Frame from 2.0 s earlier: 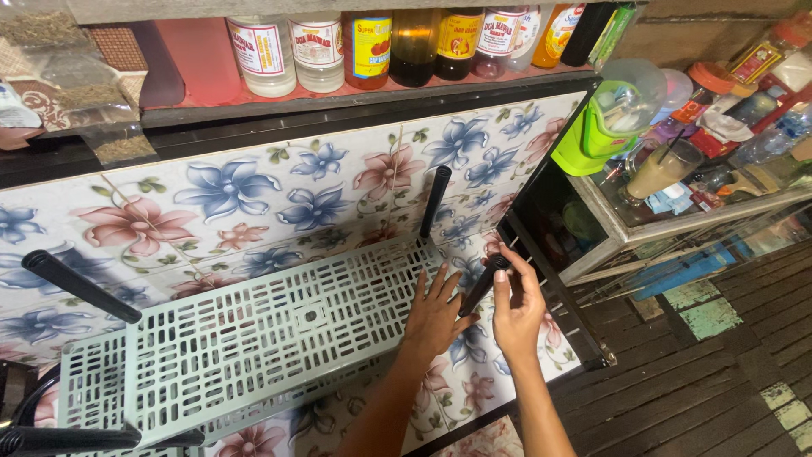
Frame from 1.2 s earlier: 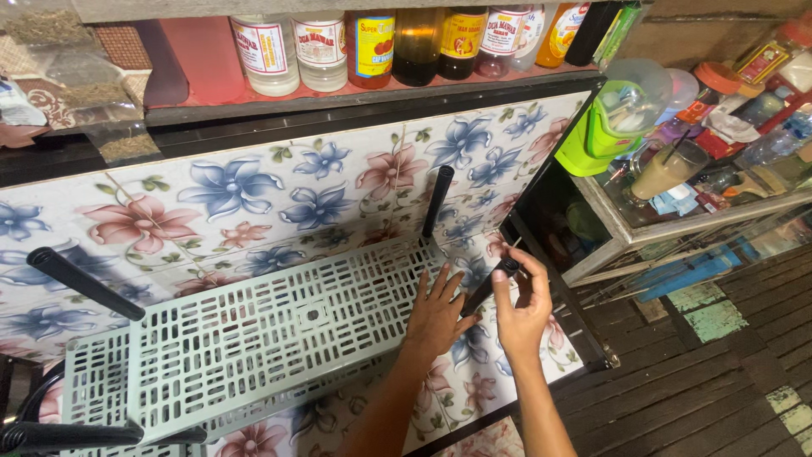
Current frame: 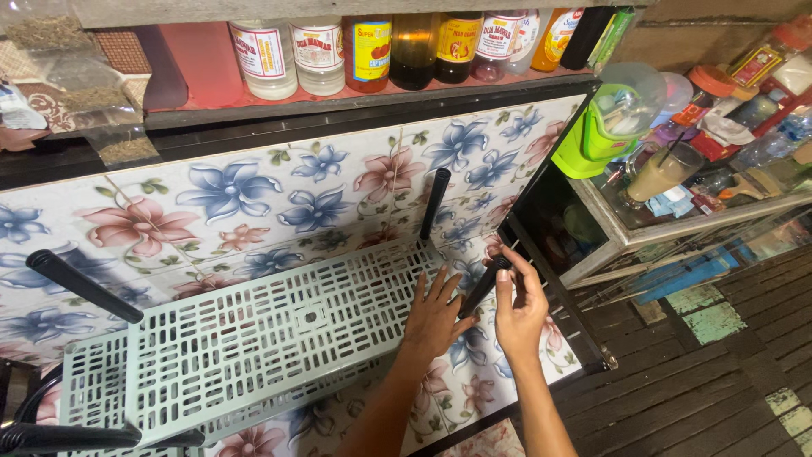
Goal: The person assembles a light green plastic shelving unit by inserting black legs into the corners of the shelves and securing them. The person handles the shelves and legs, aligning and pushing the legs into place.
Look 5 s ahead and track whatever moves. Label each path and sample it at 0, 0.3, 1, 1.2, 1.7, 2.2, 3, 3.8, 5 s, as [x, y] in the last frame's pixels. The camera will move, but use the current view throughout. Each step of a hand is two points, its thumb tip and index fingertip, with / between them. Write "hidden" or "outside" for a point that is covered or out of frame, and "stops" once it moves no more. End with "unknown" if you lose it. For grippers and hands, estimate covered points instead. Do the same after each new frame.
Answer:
black plastic shelf leg: [482, 287] [484, 292] [484, 290] [482, 286] [483, 289] [485, 290] [486, 292] [455, 294] outside
left hand: [476, 321]/[458, 298] [476, 321]/[459, 295] [476, 321]/[459, 296] [476, 321]/[458, 296] [476, 320]/[460, 295] [476, 322]/[457, 298] [478, 321]/[458, 298] [441, 314]/[436, 301] outside
right hand: [498, 273]/[501, 252] [487, 272]/[503, 259] [492, 271]/[505, 257] [503, 271]/[518, 243] [493, 268]/[507, 252] [486, 270]/[502, 257] [487, 272]/[506, 255] [481, 278]/[486, 254] outside

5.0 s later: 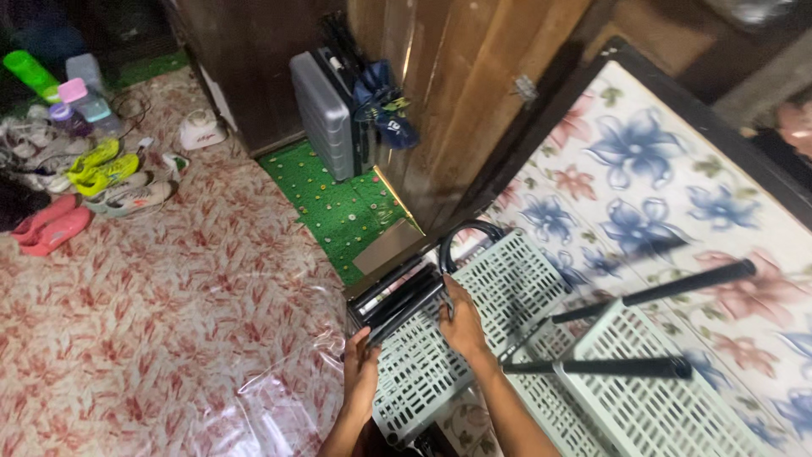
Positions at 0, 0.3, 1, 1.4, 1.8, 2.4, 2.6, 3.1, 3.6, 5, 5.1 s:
black plastic shelf leg: [406, 312] [393, 297] [398, 294] [410, 308] hidden hidden hidden hidden hidden hidden hidden
left hand: [376, 350]/[368, 330] [370, 322]/[359, 308] [378, 324]/[373, 308] [486, 378]/[476, 342] outside outside outside outside outside/[661, 435] [584, 383]/[584, 356] [593, 387]/[595, 355]
right hand: [445, 306]/[448, 278] [428, 288]/[430, 255] [431, 290]/[431, 259] [476, 352]/[473, 327] outside outside outside outside outside [614, 397]/[620, 367] [626, 390]/[638, 364]

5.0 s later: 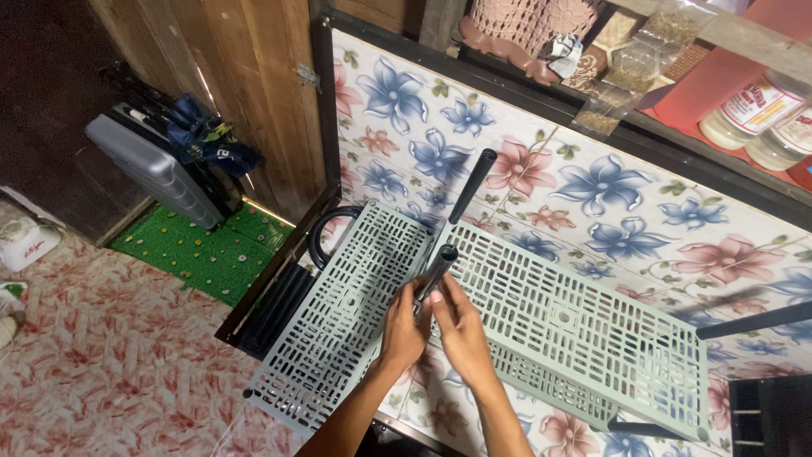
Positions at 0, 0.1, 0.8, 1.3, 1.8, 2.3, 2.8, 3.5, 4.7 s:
left hand: [428, 299]/[421, 278] [432, 298]/[423, 272] [442, 291]/[433, 271] [438, 292]/[429, 256] [432, 291]/[421, 266] [439, 292]/[436, 277] [443, 293]/[439, 285] [440, 296]/[437, 286] [440, 297]/[442, 280]
right hand: [436, 297]/[443, 272] [438, 286]/[450, 263] [421, 239]/[432, 263] [429, 233]/[435, 264] [424, 234]/[430, 266] [423, 242]/[441, 269] [412, 257]/[441, 281] [417, 241]/[434, 270] [417, 254]/[446, 238]

